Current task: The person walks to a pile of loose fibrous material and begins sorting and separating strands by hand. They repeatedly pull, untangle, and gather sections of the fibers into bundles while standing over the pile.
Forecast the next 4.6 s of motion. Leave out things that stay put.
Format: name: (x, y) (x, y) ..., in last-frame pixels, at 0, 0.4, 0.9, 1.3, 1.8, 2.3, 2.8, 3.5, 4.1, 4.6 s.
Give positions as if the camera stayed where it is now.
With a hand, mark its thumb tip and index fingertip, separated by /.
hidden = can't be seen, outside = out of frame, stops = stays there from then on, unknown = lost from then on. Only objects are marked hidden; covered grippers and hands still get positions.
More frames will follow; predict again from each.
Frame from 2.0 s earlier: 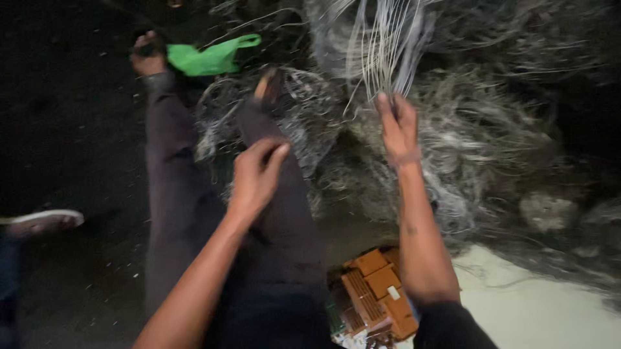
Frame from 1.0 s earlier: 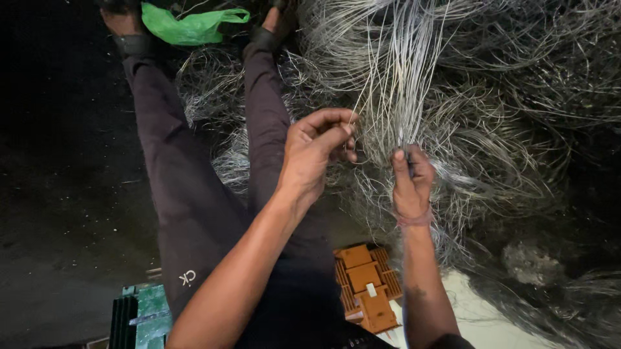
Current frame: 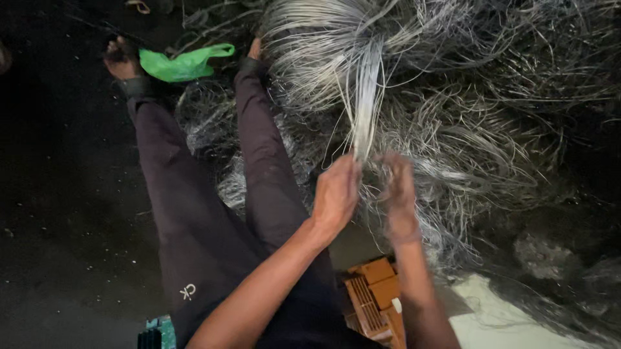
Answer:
bundle of silvery-grey strands: (349, 53) (367, 65) (393, 77) (405, 69) (363, 59) (359, 65) (362, 62) (366, 79) (373, 108) (367, 112)
left hand: (353, 169)/(356, 165) (373, 179)/(375, 163) (344, 67)/(364, 53) (338, 95)/(340, 83) (344, 107)/(350, 122) (332, 77)/(320, 84) (346, 132)/(348, 131) (324, 110)/(327, 99) (375, 140)/(349, 107) (382, 126)/(353, 108)
right hand: (372, 189)/(385, 152) (414, 120)/(401, 139) (503, 182)/(488, 181) (460, 180)/(443, 186) (394, 88)/(412, 85) (405, 49)/(392, 48) (411, 52)/(395, 66) (396, 138)/(401, 164) (403, 145)/(401, 163) (398, 143)/(393, 161)

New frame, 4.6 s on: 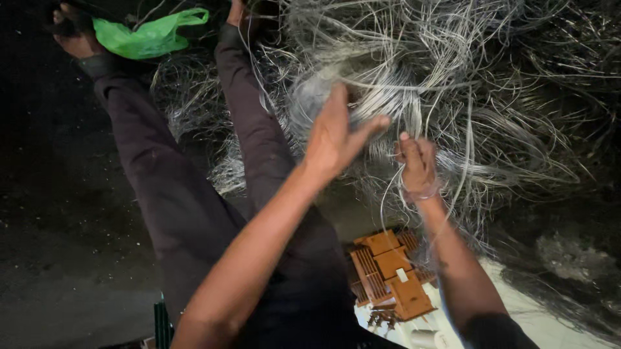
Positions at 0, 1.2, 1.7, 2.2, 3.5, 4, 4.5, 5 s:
bundle of silvery-grey strands: (369, 97) (319, 69) (320, 49) (279, 82) (283, 108) (281, 93) (282, 99) (286, 90)
left hand: (388, 120)/(350, 95) (355, 89)/(355, 87) (333, 83)/(324, 42) (313, 115)/(306, 79) (288, 136)/(274, 85) (280, 105)/(265, 71) (285, 111)/(260, 62) (285, 107)/(262, 58)
right hand: (408, 135)/(401, 155) (373, 46)/outside outside unknown

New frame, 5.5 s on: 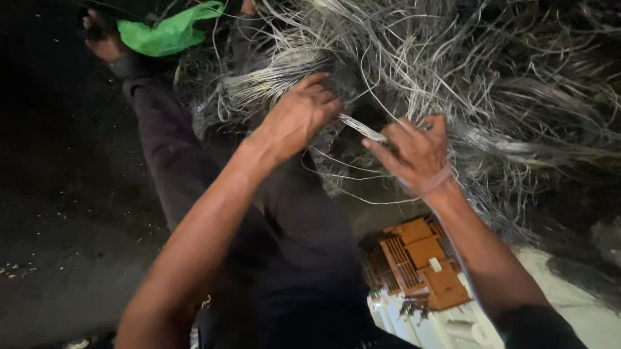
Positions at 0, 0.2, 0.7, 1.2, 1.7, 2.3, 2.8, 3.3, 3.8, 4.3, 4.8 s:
bundle of silvery-grey strands: (301, 78) (301, 81) (299, 83) (328, 75) (318, 82) (323, 79) (330, 83) (328, 93) (324, 97) (310, 95) (304, 101)
left hand: (326, 114)/(336, 108) (340, 112)/(350, 110) (350, 139)/(369, 110) (316, 116)/(337, 93) (352, 162)/(350, 166) (313, 151)/(296, 124) (284, 52)/(291, 27) (356, 206)/(350, 180) (348, 220)/(360, 189) (340, 164)/(334, 154) (301, 154)/(311, 155)
right hand: (388, 138)/(368, 140) (391, 132)/(386, 117) (365, 144)/(371, 130) (396, 151)/(402, 154) (380, 140)/(383, 149) (363, 158)/(372, 137) (376, 160)/(384, 144) (383, 131)/(374, 131) (405, 127)/(368, 125) (376, 123)/(358, 123) (358, 148)/(367, 105)

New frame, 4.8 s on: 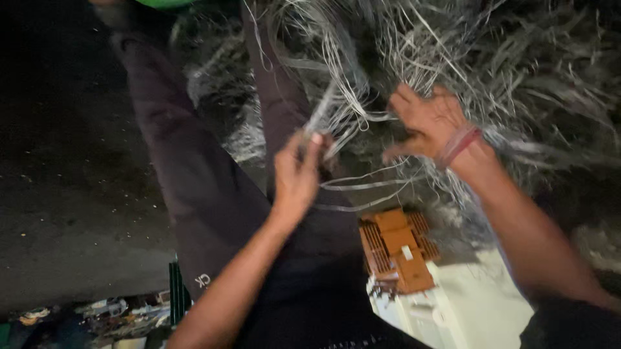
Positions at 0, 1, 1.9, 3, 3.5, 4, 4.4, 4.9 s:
bundle of silvery-grey strands: (330, 78) (323, 75) (316, 56) (319, 64) (316, 70) (316, 67) (312, 70) (320, 74)
left hand: (322, 136)/(330, 137) (325, 121)/(328, 126) (350, 99)/(328, 92) (343, 80)/(344, 71) (331, 116)/(338, 104) (345, 121)/(347, 113) (355, 112)/(348, 110) (357, 173)/(362, 166)
right hand: (378, 135)/(391, 90) (349, 124)/(373, 99) (385, 144)/(393, 135) (377, 132)/(390, 125) (375, 138)/(374, 124) (368, 129)/(377, 114) (367, 131)/(383, 117) (374, 160)/(371, 119)

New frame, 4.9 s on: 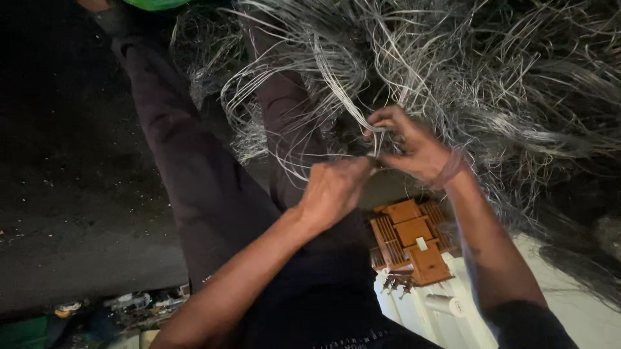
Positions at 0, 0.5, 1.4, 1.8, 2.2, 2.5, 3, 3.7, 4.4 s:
bundle of silvery-grey strands: (320, 78) (321, 76) (334, 72) (334, 72) (325, 74) (323, 67) (313, 56) (317, 65) (328, 64)
left hand: (360, 177)/(365, 171) (341, 134)/(359, 125) (283, 115)/(285, 99) (375, 165)/(376, 152) (355, 156)/(348, 158) (344, 112)/(340, 113) (336, 67)/(333, 60) (315, 68)/(310, 70) (326, 85)/(323, 85)
right hand: (378, 163)/(375, 121) (372, 137)/(383, 129) (400, 135)/(408, 137) (412, 109)/(381, 125) (375, 139)/(379, 112) (372, 141)/(387, 114) (361, 136)/(383, 97) (385, 123)/(397, 105) (354, 117)/(351, 102)

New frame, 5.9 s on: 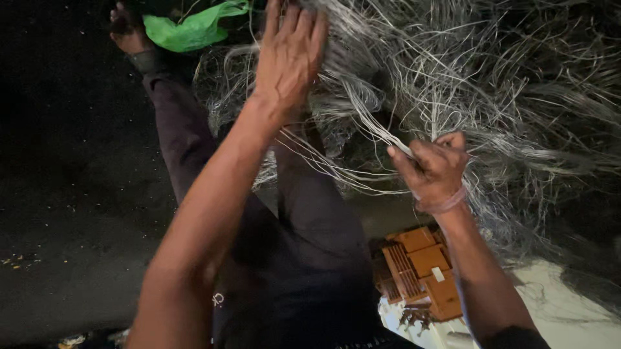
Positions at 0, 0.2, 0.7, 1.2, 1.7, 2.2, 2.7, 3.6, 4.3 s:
bundle of silvery-grey strands: (335, 82) (327, 83) (336, 88) (596, 202) outside outside (570, 60) (473, 62) (478, 73)
left hand: (310, 46)/(319, 22) (308, 82)/(310, 76) (410, 123)/(436, 109) (611, 300)/outside outside outside outside (522, 65)/(530, 50) (561, 105)/(564, 88)
right hand: (390, 153)/(410, 165) (388, 150)/(407, 154) (417, 151)/(414, 149) outside outside outside outside (612, 93)/(608, 95) outside/(589, 99)

